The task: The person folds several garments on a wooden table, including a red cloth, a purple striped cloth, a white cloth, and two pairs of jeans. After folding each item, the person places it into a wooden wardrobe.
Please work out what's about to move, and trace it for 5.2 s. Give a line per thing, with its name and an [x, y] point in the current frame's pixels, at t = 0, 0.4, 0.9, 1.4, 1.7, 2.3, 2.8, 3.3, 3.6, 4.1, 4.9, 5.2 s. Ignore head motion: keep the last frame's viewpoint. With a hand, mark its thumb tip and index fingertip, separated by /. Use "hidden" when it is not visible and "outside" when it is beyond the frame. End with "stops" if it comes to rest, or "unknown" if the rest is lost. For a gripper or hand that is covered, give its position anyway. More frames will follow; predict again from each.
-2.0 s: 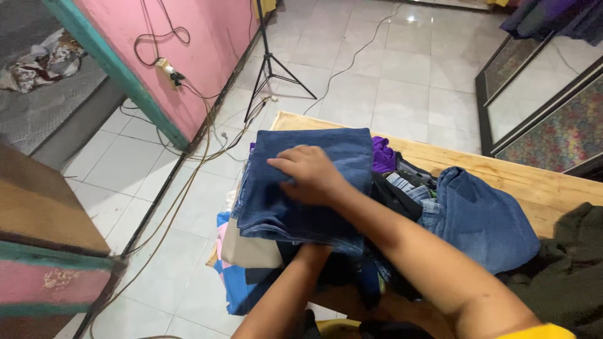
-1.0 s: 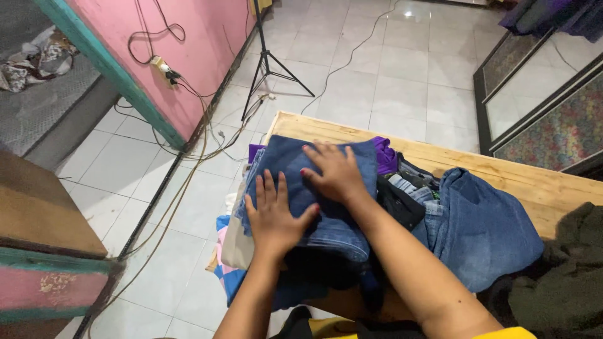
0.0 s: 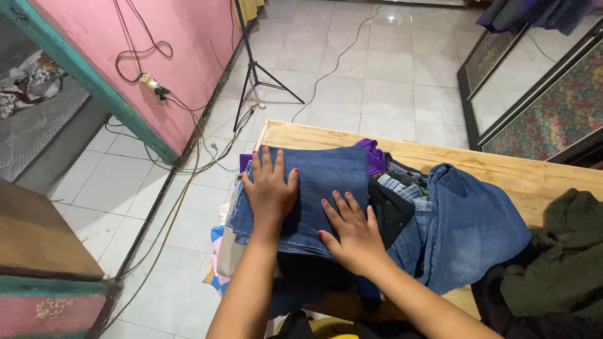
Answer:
folded dark blue jeans: [305, 200] [303, 199] [304, 204] [324, 226] [329, 238] [379, 265] outside outside outside hidden hidden hidden
left hand: [296, 172]/[278, 151] [305, 198]/[288, 174] [253, 213]/[224, 208] [263, 209]/[253, 201] [272, 205]/[264, 196] [340, 205]/[334, 190] outside outside outside unknown
right hand: [320, 234]/[324, 201] [315, 198]/[314, 176] [317, 173]/[335, 153] [351, 212]/[358, 204] [363, 232]/[364, 219] [423, 283]/[417, 268] outside outside outside unknown

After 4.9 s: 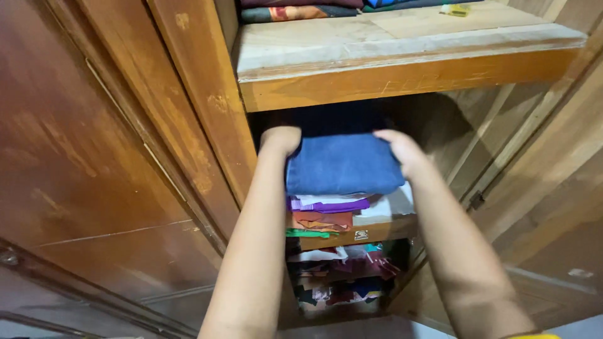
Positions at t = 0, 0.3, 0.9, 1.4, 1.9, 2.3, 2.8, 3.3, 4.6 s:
folded dark blue jeans: [341, 153] [328, 157] [326, 158] [326, 148] [322, 150] [322, 149] [318, 143] [326, 137] [401, 170]
left hand: [305, 127]/[300, 126] [296, 140]/[289, 139] [320, 144]/[302, 136] [355, 168]/[317, 141] [341, 179]/[310, 148] [333, 191]/[321, 146] [327, 193]/[318, 159] [335, 186]/[341, 175] [290, 144]/[322, 144]
right hand: [378, 133]/[370, 140] [354, 135]/[347, 143] [391, 169]/[357, 171] [327, 187]/[335, 178] [356, 188]/[362, 166] [350, 188]/[357, 151] [332, 186]/[325, 144] [336, 158]/[318, 140] [401, 200]/[391, 180]

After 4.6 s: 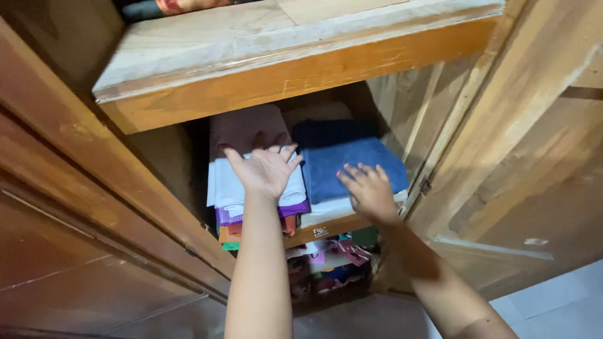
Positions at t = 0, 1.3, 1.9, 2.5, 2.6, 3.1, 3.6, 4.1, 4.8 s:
folded dark blue jeans: [347, 158] [339, 170] [339, 170] [339, 170] [339, 170] [339, 170] hidden hidden hidden
left hand: [220, 146]/[264, 139] [277, 229]/[240, 176] [285, 222]/[246, 174] [286, 217]/[243, 176] [285, 217]/[245, 178] [268, 253]/[258, 223] outside outside outside
right hand: [352, 189]/[338, 170] [268, 243]/[293, 204] [314, 193]/[310, 167] [290, 174]/[283, 160] [281, 186]/[282, 163] [272, 249]/[275, 217] outside outside outside

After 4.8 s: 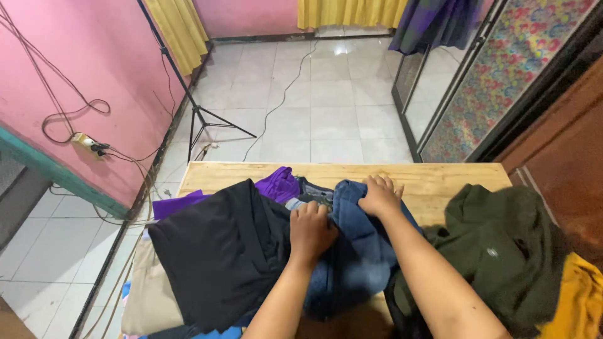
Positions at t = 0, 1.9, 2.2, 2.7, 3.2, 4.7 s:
faded blue jeans with light waistband: [353, 245] [392, 132] [289, 212] [288, 236] [291, 238] [300, 231]
left hand: [329, 220]/[324, 214] [267, 165]/[271, 131] [246, 227]/[242, 200] [237, 217]/[222, 215] [237, 228]/[223, 216] [288, 202]/[274, 170]
right hand: [363, 199]/[369, 176] [584, 144]/[568, 147] [425, 211]/[418, 199] [352, 253]/[361, 223] [353, 272]/[364, 247] [359, 219]/[354, 207]

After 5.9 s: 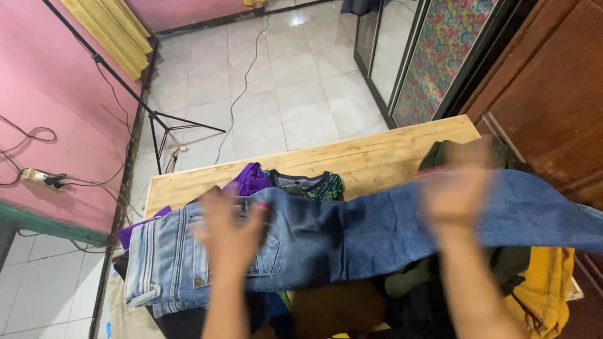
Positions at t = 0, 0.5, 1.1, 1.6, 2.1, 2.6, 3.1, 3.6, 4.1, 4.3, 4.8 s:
faded blue jeans with light waistband: [353, 237] [353, 238] [354, 241] [355, 239] [352, 236] [270, 240] [272, 245] [274, 242] [262, 248] stops
left hand: [259, 213]/[230, 192] [215, 218]/[188, 207] [271, 223]/[246, 200] [302, 235]/[282, 212] [267, 210]/[271, 193] [181, 214]/[227, 204] [246, 245]/[222, 237] [228, 254]/[213, 251] [161, 256]/[129, 243] [274, 240]/[263, 214] [220, 230]/[182, 209]
right hand: [430, 184]/[459, 162] [465, 195]/[484, 176] [564, 242]/[549, 253] [563, 212]/[586, 200] [491, 200]/[519, 186] [341, 262]/[314, 229] [340, 260]/[317, 235] [344, 260]/[320, 234] [372, 275]/[364, 233] [281, 251]/[280, 218] [349, 218]/[374, 200]

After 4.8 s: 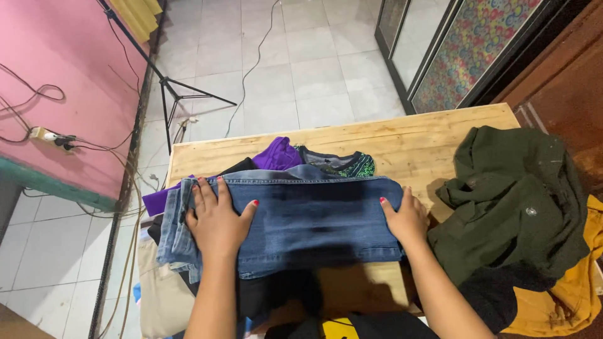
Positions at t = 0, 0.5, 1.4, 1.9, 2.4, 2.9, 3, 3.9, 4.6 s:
faded blue jeans with light waistband: [287, 224] [300, 219] [247, 215] [242, 212] [243, 209] [242, 212] [244, 212] [245, 215] [244, 226]
left hand: [255, 203]/[216, 178] [295, 213]/[277, 187] [305, 240]/[300, 224] [297, 238]/[293, 224] [281, 268]/[265, 267] [257, 200]/[236, 181] [252, 204]/[223, 178] [217, 159]/[194, 149] [217, 294]/[209, 292]
right hand: [380, 201]/[406, 185] [410, 204]/[403, 206] [227, 178]/[253, 134] [225, 200]/[219, 160] [269, 212]/[270, 183] [263, 227]/[264, 189] [274, 229]/[282, 189] [286, 286]/[283, 235] [296, 196]/[291, 204]

